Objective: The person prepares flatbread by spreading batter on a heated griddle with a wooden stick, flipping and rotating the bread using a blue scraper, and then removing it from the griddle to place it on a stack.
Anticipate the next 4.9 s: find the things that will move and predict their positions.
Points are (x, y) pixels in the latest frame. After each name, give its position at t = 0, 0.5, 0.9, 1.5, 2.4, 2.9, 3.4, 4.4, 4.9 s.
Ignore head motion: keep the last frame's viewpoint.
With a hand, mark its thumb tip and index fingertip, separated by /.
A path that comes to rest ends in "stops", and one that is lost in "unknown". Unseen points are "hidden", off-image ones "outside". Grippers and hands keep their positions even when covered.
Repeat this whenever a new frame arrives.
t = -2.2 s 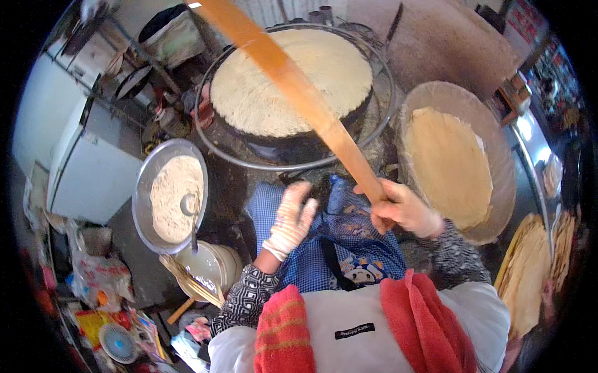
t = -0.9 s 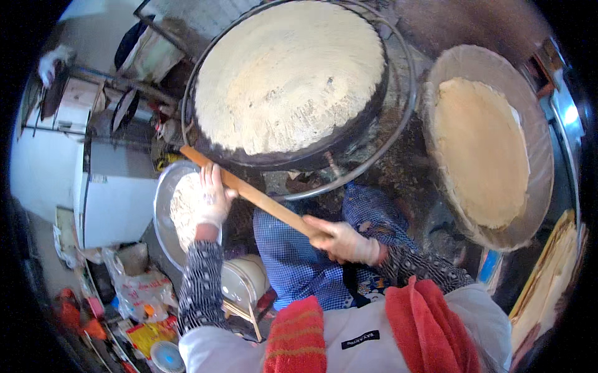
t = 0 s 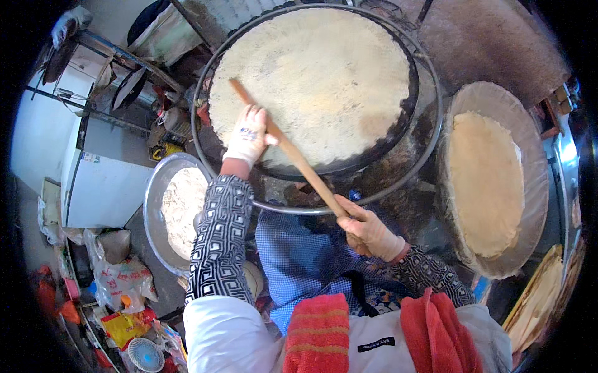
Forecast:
long wooden spreading stick: (295, 156) (393, 146) (344, 142) (293, 151) (391, 162) (290, 148) (330, 179) (291, 164) (299, 184)
left hand: (275, 141)/(264, 110) (384, 152)/(381, 100) (333, 135)/(320, 97) (256, 197)/(242, 175) (384, 162)/(384, 118) (282, 144)/(271, 114) (339, 201)/(316, 150) (263, 200)/(254, 193) (369, 265)/(366, 249)
right hand: (343, 221)/(338, 200) (406, 255)/(417, 230) (393, 223)/(383, 204) (340, 224)/(340, 197) (407, 253)/(410, 230) (345, 213)/(333, 196) (386, 271)/(391, 248) (371, 215)/(370, 195) (371, 249)/(371, 227)

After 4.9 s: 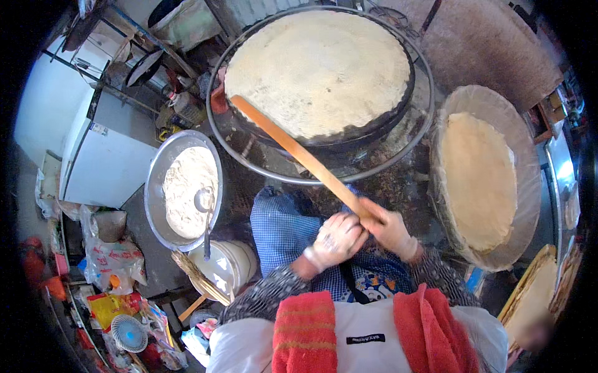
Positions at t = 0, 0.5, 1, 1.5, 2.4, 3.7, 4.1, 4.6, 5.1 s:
long wooden spreading stick: (304, 157) (381, 157) (280, 151) (401, 169) (278, 169) (400, 93) (356, 87) (362, 196) (322, 232)
left hand: (365, 235)/(363, 220) (371, 149)/(364, 111) (261, 140)/(245, 114) (399, 151)/(404, 113) (250, 151)/(237, 129) (416, 123)/(404, 91) (384, 117)/(363, 86) (434, 206)/(418, 209) (450, 203)/(446, 191)
right hand: (367, 222)/(368, 201) (397, 243)/(396, 226) (324, 198)/(321, 182) (407, 249)/(412, 233) (332, 207)/(331, 179) (422, 148)/(422, 136) (397, 137)/(396, 123) (451, 168)/(432, 153) (417, 244)/(375, 167)

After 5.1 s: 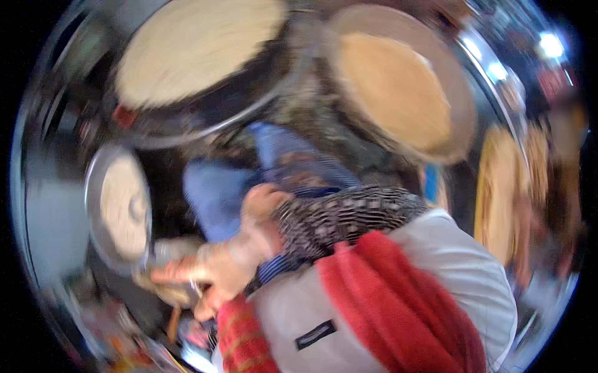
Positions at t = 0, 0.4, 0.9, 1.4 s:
long wooden spreading stick: (215, 274) (208, 309) (202, 346) (202, 346)
blue scraper: (431, 184) (431, 184) (347, 235) (154, 248)
left hand: (288, 213)/(281, 198) (268, 204)/(267, 202) (248, 285)/(246, 282) (142, 268)/(127, 260)
right hand: (209, 320)/(156, 275) (394, 167)/(407, 165) (352, 244)/(356, 237) (185, 211)/(179, 211)

